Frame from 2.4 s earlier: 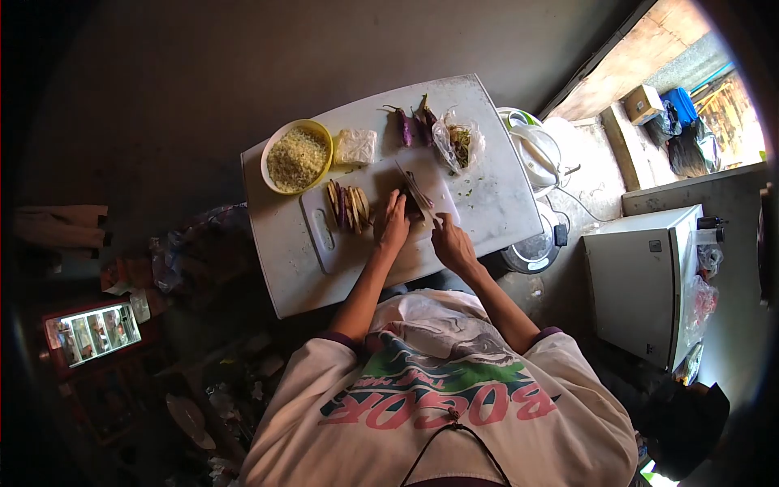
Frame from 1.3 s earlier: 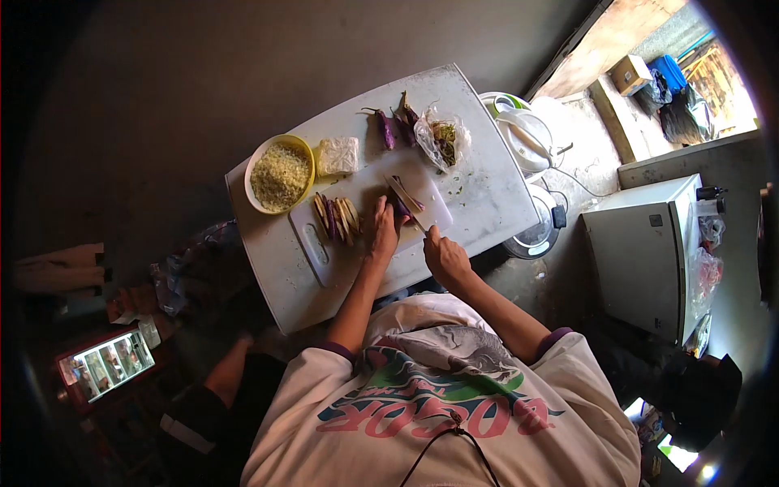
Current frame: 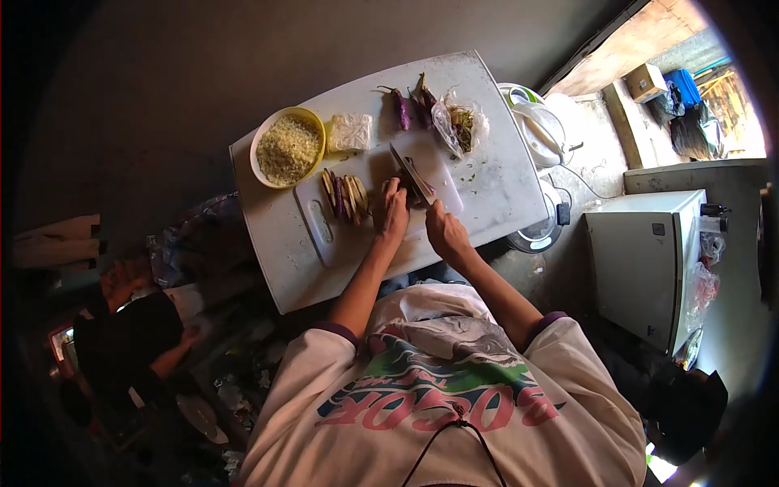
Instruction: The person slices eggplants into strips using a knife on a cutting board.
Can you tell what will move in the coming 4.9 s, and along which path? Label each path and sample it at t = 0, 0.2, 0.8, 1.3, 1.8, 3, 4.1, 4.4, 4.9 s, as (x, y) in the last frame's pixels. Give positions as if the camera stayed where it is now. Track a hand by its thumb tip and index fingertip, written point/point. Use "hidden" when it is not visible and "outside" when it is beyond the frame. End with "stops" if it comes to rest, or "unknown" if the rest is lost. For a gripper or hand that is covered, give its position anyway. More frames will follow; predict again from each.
kitchen knife: (417, 185) (430, 211) (428, 208) (421, 199) (423, 200) (424, 205) (411, 183) (418, 195) (415, 186)
right hand: (429, 215)/(438, 212) (440, 236)/(448, 229) (437, 235)/(444, 228) (430, 228)/(438, 221) (431, 222)/(439, 221) (431, 231)/(439, 222) (419, 210)/(426, 202) (426, 227)/(433, 217) (426, 212)/(434, 204)

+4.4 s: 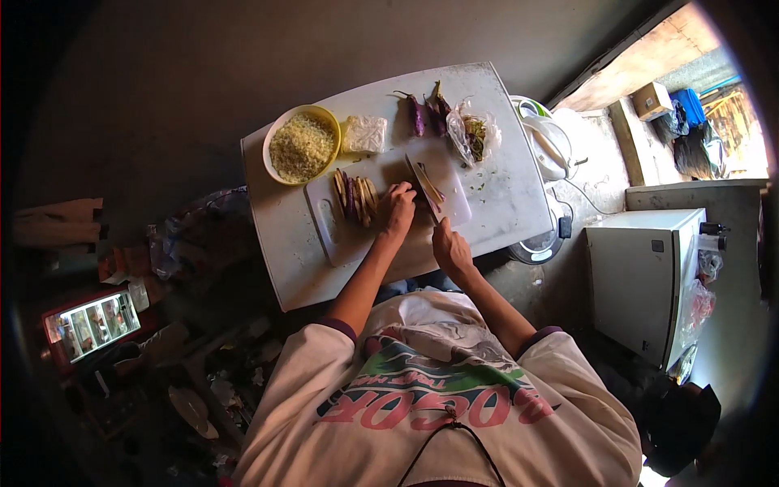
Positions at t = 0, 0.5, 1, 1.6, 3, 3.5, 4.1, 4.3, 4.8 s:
left hand: (410, 199)/(414, 193) (408, 202)/(410, 194) (405, 206)/(411, 197) (407, 201)/(408, 200) (408, 200)/(408, 201) (409, 198)/(411, 197) (409, 199)/(409, 188) (411, 203)/(405, 192) (369, 220)/(353, 205)
right hand: (435, 232)/(442, 223) (436, 218)/(444, 210) (440, 238)/(449, 234) (436, 234)/(444, 228) (431, 225)/(439, 218) (426, 216)/(433, 214) (427, 217)/(433, 214) (444, 220)/(452, 218) (449, 233)/(456, 231)

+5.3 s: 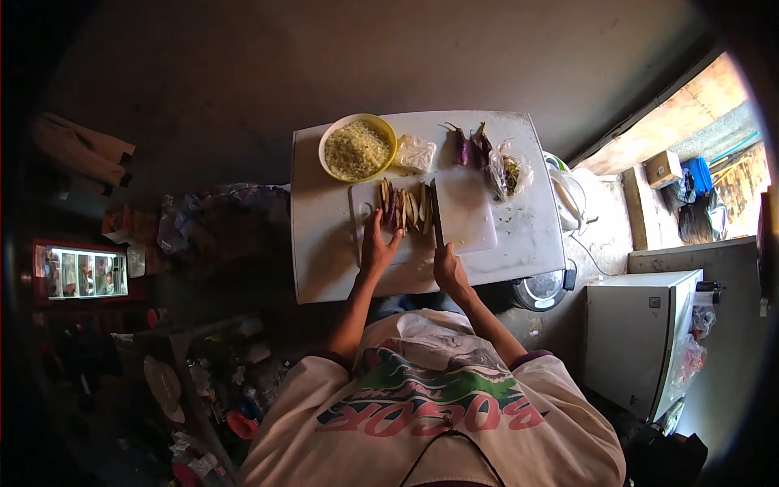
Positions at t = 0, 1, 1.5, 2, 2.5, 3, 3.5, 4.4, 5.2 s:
kitchen knife: (437, 226) (424, 226) (467, 217) (484, 202) (489, 201) (490, 229) (492, 236) (472, 216) (460, 216)
small purple eggplant: (463, 147) (463, 147) (463, 147) (463, 144) (453, 167) (458, 209) (456, 210) (454, 208) (444, 226)
left hand: (400, 231)/(379, 208) (393, 232)/(379, 212) (433, 211)/(427, 210) (467, 153)/(453, 142) (456, 176)/(449, 161) (460, 215)/(465, 202) (455, 211)/(463, 204) (463, 210)/(462, 197) (441, 211)/(442, 214)
right hand: (438, 255)/(444, 253) (425, 248)/(434, 255) (471, 240)/(475, 248) (494, 224)/(498, 232) (500, 221)/(503, 227) (501, 256)/(510, 255) (501, 262)/(508, 258) (483, 239)/(490, 237) (471, 241)/(481, 241)

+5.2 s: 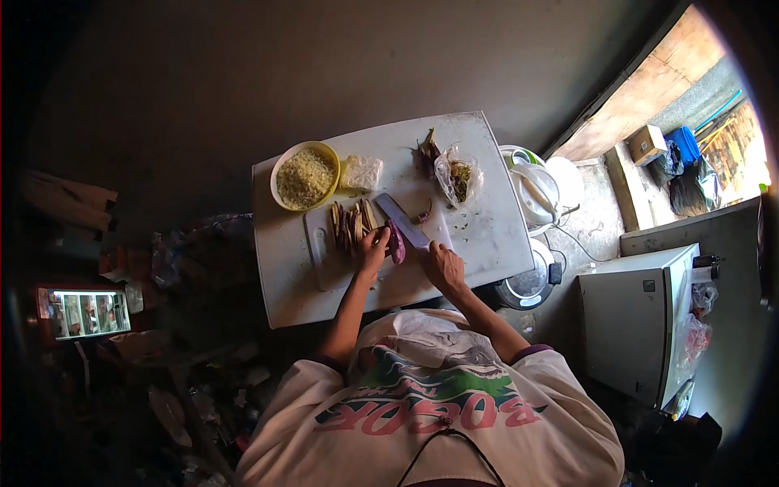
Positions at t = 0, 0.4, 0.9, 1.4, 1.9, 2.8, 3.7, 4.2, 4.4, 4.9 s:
kitchen knife: (410, 230) (411, 234) (411, 234) (411, 234) (411, 233) (414, 243) stops
small purple eggplant: (396, 242) (393, 242) (397, 234) (404, 221) (397, 246) (397, 235) stops
eggplant stem: (424, 215) (425, 215) (433, 202) (458, 177) hidden hidden hidden hidden hidden hidden
left hand: (388, 229)/(391, 230) (384, 230)/(393, 231) (391, 223)/(402, 225) (397, 209)/(410, 211) (405, 234)/(391, 234) (400, 236)/(390, 224) (400, 236)/(395, 234) stops
right hand: (422, 255)/(434, 253) (431, 225)/(431, 212) (432, 209)/(436, 202) (453, 178)/(460, 177) (424, 265)/(434, 246) (426, 274)/(427, 248) (423, 277)/(434, 275) (424, 277)/(433, 273) (425, 272)/(433, 271) (422, 270)/(429, 268)

